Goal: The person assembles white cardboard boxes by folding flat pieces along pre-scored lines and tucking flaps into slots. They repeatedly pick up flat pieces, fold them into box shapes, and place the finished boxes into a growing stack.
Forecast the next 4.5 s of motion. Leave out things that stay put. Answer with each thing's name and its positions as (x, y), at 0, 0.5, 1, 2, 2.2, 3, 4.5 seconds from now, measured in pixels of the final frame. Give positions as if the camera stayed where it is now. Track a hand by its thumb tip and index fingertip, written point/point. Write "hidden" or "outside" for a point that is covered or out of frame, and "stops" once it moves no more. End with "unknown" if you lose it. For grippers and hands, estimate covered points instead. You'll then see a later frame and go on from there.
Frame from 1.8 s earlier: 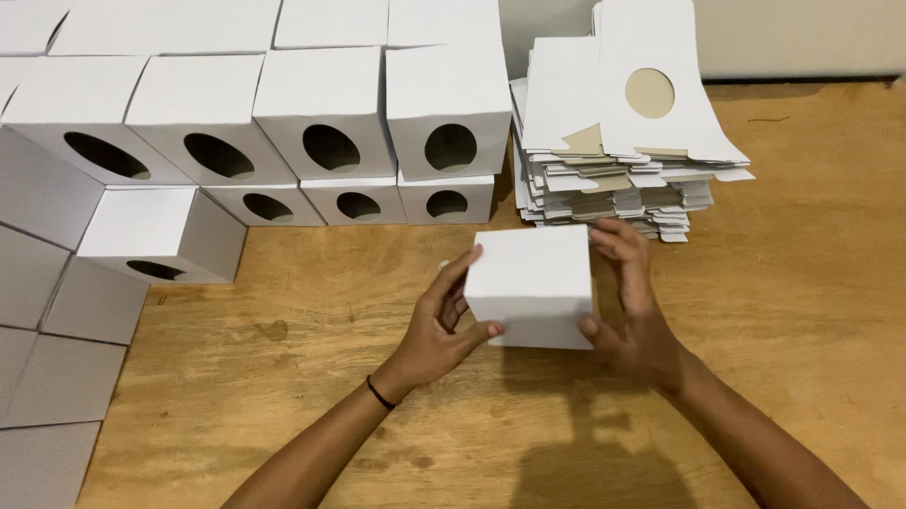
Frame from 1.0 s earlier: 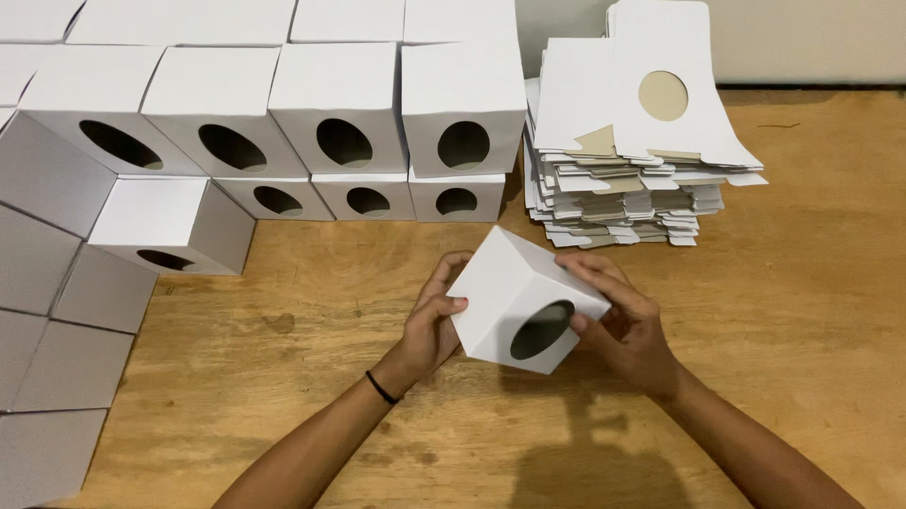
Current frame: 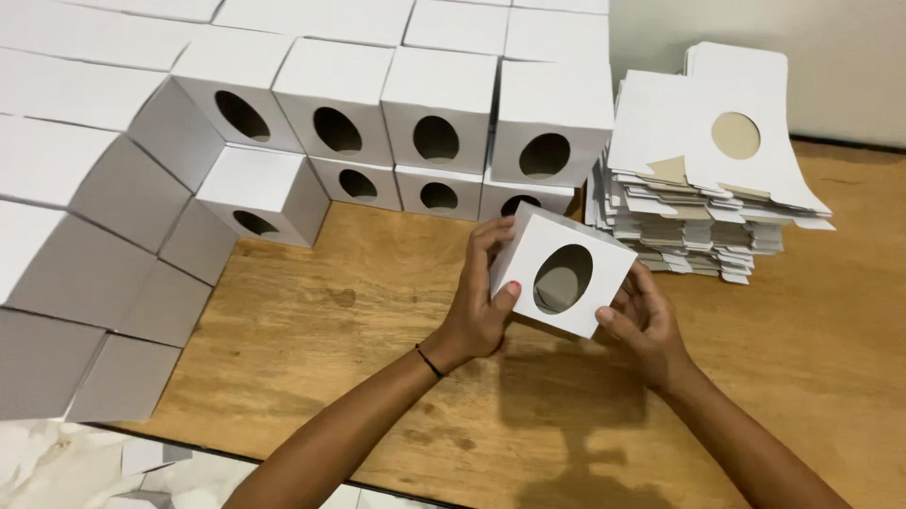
white cardboard box with round window: (561, 271) (263, 182) (160, 161) (182, 146) (180, 147) (260, 124) (260, 124)
white cardboard box blank with round window: (708, 130) (708, 130) (708, 130) (708, 130) (708, 130) (708, 130) (709, 93)
left hand: (518, 278)/(513, 233) (250, 213)/(243, 178) (226, 196)/(188, 178) (290, 181)/(211, 192) (293, 180)/(210, 191) (688, 193)/(690, 190) (678, 121)/(682, 96)
right hand: (599, 312)/(613, 247) (373, 221)/(389, 140) (259, 195)/(255, 142) (289, 200)/(286, 164) (278, 199)/(285, 162) (734, 155)/(723, 162) (727, 144)/(767, 129)

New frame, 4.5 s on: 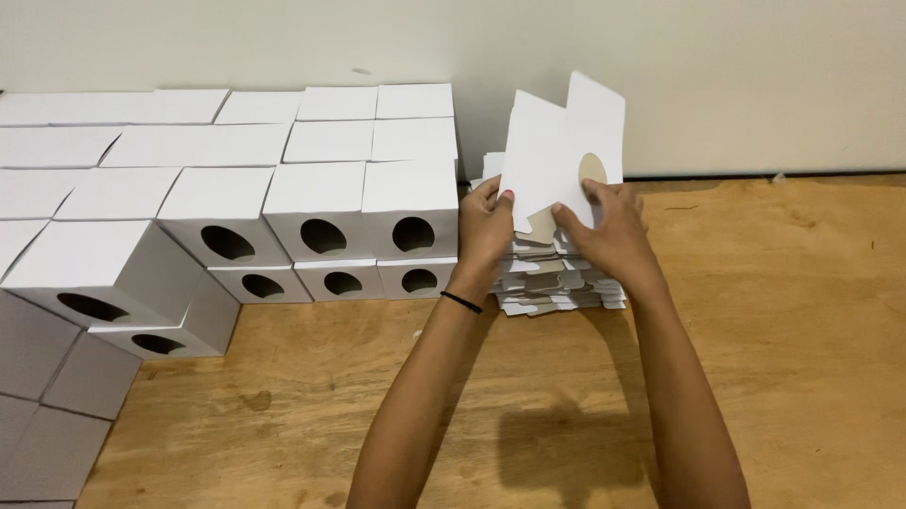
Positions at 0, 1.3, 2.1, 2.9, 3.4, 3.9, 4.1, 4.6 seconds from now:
white cardboard box blank with round window: (562, 158) (579, 159) (580, 189) (577, 217) (612, 197) (598, 190) (586, 181) (556, 197)
left hand: (514, 195)/(515, 174) (545, 245)/(560, 198) (548, 214)/(570, 184) (550, 276)/(565, 142) (544, 255)/(547, 202) (477, 142)/(458, 195) (469, 136)/(491, 168) (524, 165)/(515, 148)
right hand: (553, 208)/(586, 189) (531, 233)/(598, 158) (572, 234)/(587, 226) (564, 298)/(576, 211) (654, 250)/(653, 182) (628, 195)/(651, 213) (662, 177)/(638, 169) (651, 258)/(623, 149)

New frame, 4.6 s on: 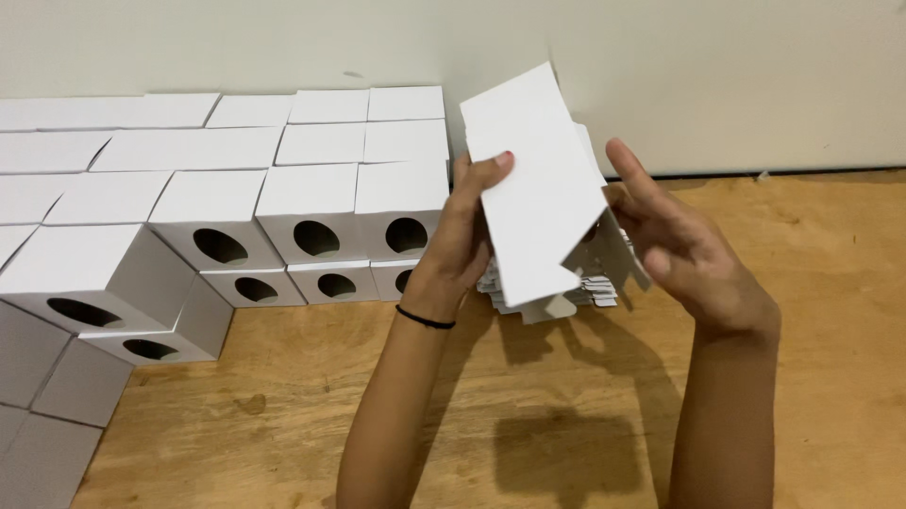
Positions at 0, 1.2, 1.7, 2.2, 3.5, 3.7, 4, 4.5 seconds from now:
white cardboard box blank with round window: (545, 191) (667, 153) (625, 139) (604, 135) (689, 188) (646, 202) (603, 184) (614, 213)
left hand: (515, 165)/(505, 148) (585, 265)/(556, 159) (538, 186)/(491, 155) (518, 212)/(569, 240) (611, 295)/(541, 132) (583, 281)/(572, 135) (598, 271)/(550, 135) (565, 261)/(584, 165)
right hand: (639, 254)/(611, 148) (727, 152)/(746, 141) (605, 211)/(600, 184) (618, 193)/(590, 223) (756, 159)/(787, 125) (727, 187)/(744, 140) (705, 182)/(660, 171) (654, 207)/(679, 153)

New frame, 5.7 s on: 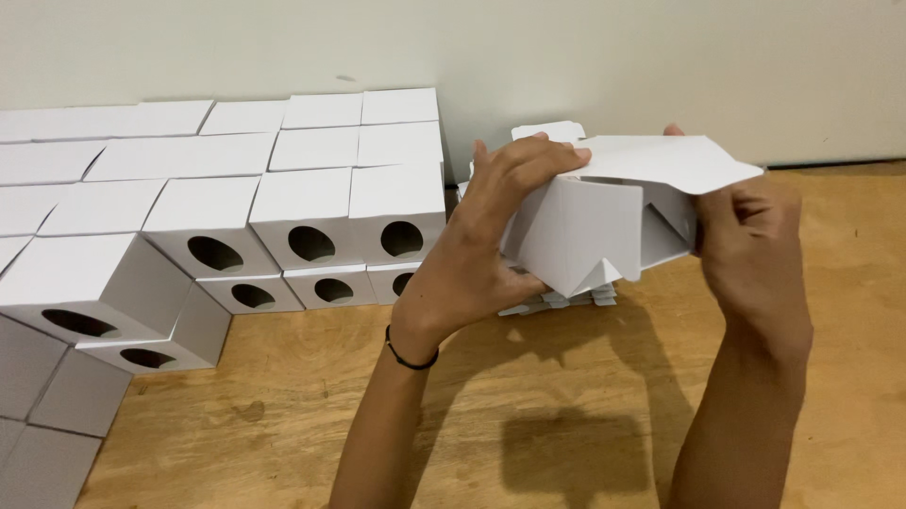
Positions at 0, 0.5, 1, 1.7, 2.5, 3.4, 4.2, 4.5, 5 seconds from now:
white cardboard box blank with round window: (612, 209) (607, 201) (617, 215) (647, 226) (627, 237) (667, 228) (572, 196) (577, 199) (588, 212)
left hand: (559, 266)/(574, 161) (566, 253)/(568, 154) (577, 296)/(552, 148) (528, 201)/(589, 165) (555, 204)/(549, 164) (587, 212)/(554, 145) (575, 207)/(536, 156) (563, 199)/(519, 164) (554, 205)/(511, 126)
right hand: (698, 166)/(734, 238) (701, 173)/(686, 212) (681, 256)/(674, 129) (713, 157)/(756, 239) (652, 181)/(664, 205) (760, 199)/(767, 270) (614, 232)/(665, 210) (593, 243)/(627, 208) (623, 262)/(674, 116)

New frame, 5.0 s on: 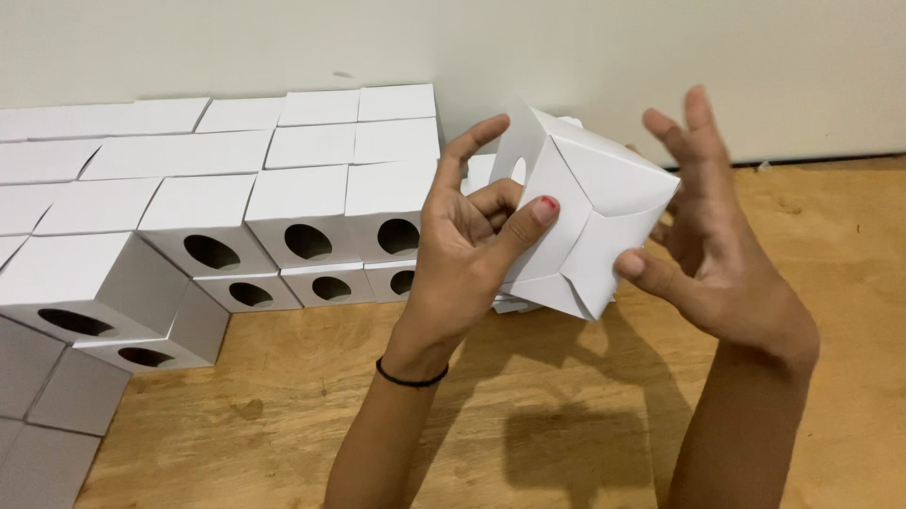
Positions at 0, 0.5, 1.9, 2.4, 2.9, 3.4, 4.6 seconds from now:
white cardboard box blank with round window: (583, 209) (593, 182) (596, 170) (551, 158) (556, 160) (526, 142) (590, 203)
left hand: (548, 203)/(505, 123) (544, 202)/(537, 121) (611, 231)/(555, 132) (570, 200)/(484, 117) (568, 208)/(479, 121) (414, 192)/(441, 119) (585, 276)/(466, 110)
right hand: (619, 260)/(670, 112) (589, 215)/(620, 133) (659, 190)/(682, 113) (609, 198)/(645, 113) (622, 194)/(624, 122) (610, 207)/(604, 137) (614, 226)/(623, 177)

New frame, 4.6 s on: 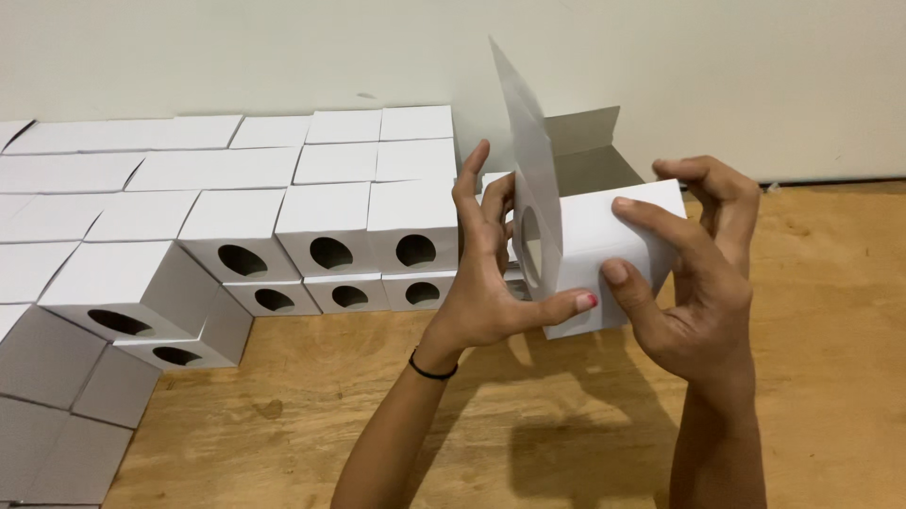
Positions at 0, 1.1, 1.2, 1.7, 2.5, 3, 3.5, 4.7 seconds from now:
white cardboard box blank with round window: (595, 233) (539, 206) (544, 204) (534, 198) (538, 209) (540, 281) (561, 299) (528, 269)
left hand: (589, 299)/(484, 146) (547, 294)/(449, 143) (546, 294)/(449, 143) (535, 275)/(452, 140) (534, 292)/(485, 151) (490, 347)/(534, 203) (498, 354)/(553, 213) (478, 312)/(509, 179)
right hand: (616, 255)/(625, 212) (590, 264)/(597, 267) (593, 265)/(597, 264) (580, 255)/(580, 256) (544, 279)/(560, 286) (598, 244)/(604, 199) (586, 281)/(582, 250) (581, 256)/(577, 261)

